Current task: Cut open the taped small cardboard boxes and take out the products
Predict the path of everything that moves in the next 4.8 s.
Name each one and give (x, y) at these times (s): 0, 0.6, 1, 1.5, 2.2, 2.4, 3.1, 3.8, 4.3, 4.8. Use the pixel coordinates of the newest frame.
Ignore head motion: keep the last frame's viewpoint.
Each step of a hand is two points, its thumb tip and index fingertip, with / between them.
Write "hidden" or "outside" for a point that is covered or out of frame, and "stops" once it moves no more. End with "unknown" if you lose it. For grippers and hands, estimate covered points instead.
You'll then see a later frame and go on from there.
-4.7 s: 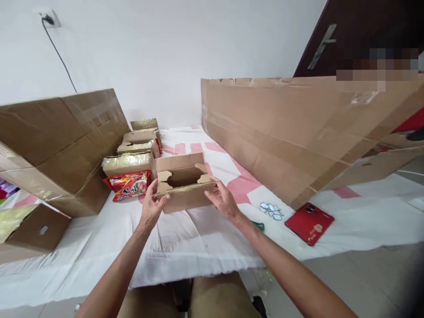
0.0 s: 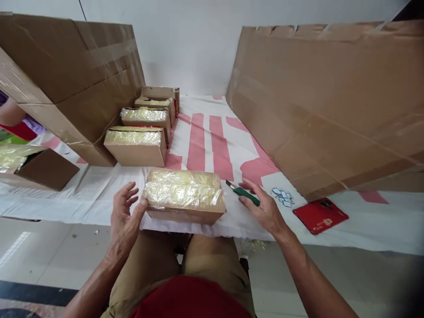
small taped cardboard box: (184, 195) (183, 197) (175, 202) (180, 201) (188, 198) (187, 200) (181, 209) (179, 201) (177, 203) (179, 200)
green utility knife: (243, 193) (243, 179) (178, 182) (188, 186) (249, 192) (238, 200) (241, 203) (247, 208) stops
left hand: (145, 197)/(134, 183) (154, 194)/(158, 177) (154, 196)/(158, 173) (156, 197)/(160, 174) (156, 191)/(148, 170) (157, 198)/(146, 183) (154, 214)/(147, 218) (153, 220)/(149, 219) (153, 219)/(149, 220) (151, 211)/(149, 215)
right hand: (237, 197)/(238, 180) (243, 183)/(237, 184) (176, 183)/(183, 185) (199, 188)/(199, 194) (255, 196)/(247, 192) (240, 201)/(236, 195) (208, 188)/(197, 177) (202, 165)/(197, 160) (189, 198)/(190, 199) (187, 182)/(188, 189)

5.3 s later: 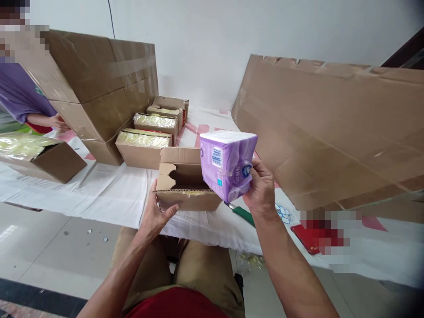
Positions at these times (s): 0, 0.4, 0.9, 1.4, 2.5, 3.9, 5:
small taped cardboard box: (185, 183) (199, 168) (202, 164) (202, 164) (202, 164) (215, 163) (122, 186)
purple tissue pack: (228, 164) (255, 177) (179, 199) (170, 163) (129, 172) (141, 159) (141, 159)
left hand: (176, 203)/(159, 180) (186, 180)/(179, 169) (169, 198)/(168, 182) (140, 184)/(138, 149) (120, 178)/(120, 171) (180, 161)/(164, 149) (102, 208)/(84, 194)
right hand: (242, 162)/(243, 165) (283, 175)/(279, 174) (206, 214)/(197, 198) (201, 159)/(198, 143) (142, 183)/(149, 163) (229, 189)/(238, 150) (158, 214)/(152, 172)

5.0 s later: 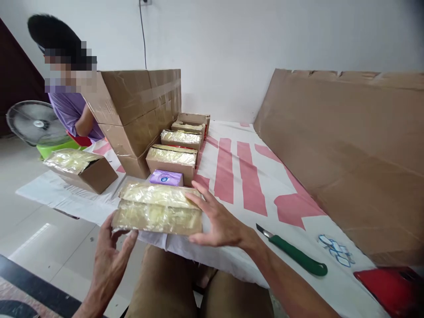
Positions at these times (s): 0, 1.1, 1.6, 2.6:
small taped cardboard box: (160, 210) hidden (175, 165) (174, 163)
right hand: (189, 241)/(184, 193) (196, 202)/(195, 190) (198, 201)/(197, 190) (199, 198)/(197, 198)

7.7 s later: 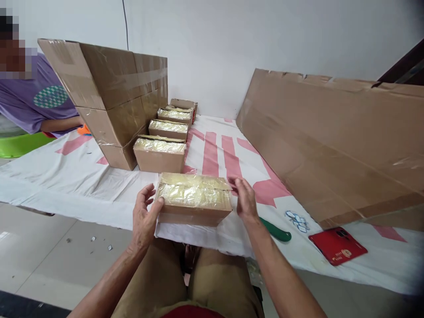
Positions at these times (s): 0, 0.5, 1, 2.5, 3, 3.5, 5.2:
small taped cardboard box: (194, 200) (192, 198) (193, 200) hidden hidden (185, 198) hidden
scrap of clear tape: hidden (190, 172) (197, 174) (339, 269) (310, 259) (321, 242) (316, 257)
left hand: (161, 195)/(153, 185) (163, 187)/(162, 177) (164, 185)/(164, 176) unknown
right hand: (232, 177)/(226, 178) (190, 171)/(191, 177) (197, 171)/(197, 177) (354, 265)/(347, 254) (309, 264)/(307, 263) (319, 240)/(312, 235) (319, 259)/(315, 263)

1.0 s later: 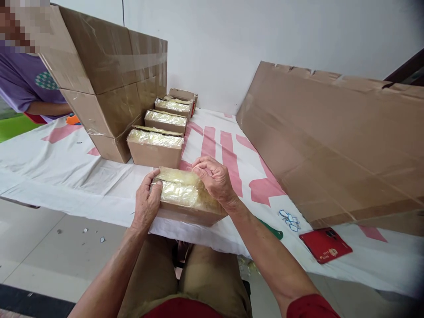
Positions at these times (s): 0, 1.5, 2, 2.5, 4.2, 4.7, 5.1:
scrap of clear tape: (195, 171) (329, 270) (301, 258) (315, 245) (307, 257) (305, 258) hidden
right hand: (195, 168)/(194, 175) (346, 268)/(339, 255) (299, 263)/(298, 261) (313, 243)/(307, 237) (310, 259)/(306, 262) (312, 265)/(299, 256) (276, 236)/(269, 227)

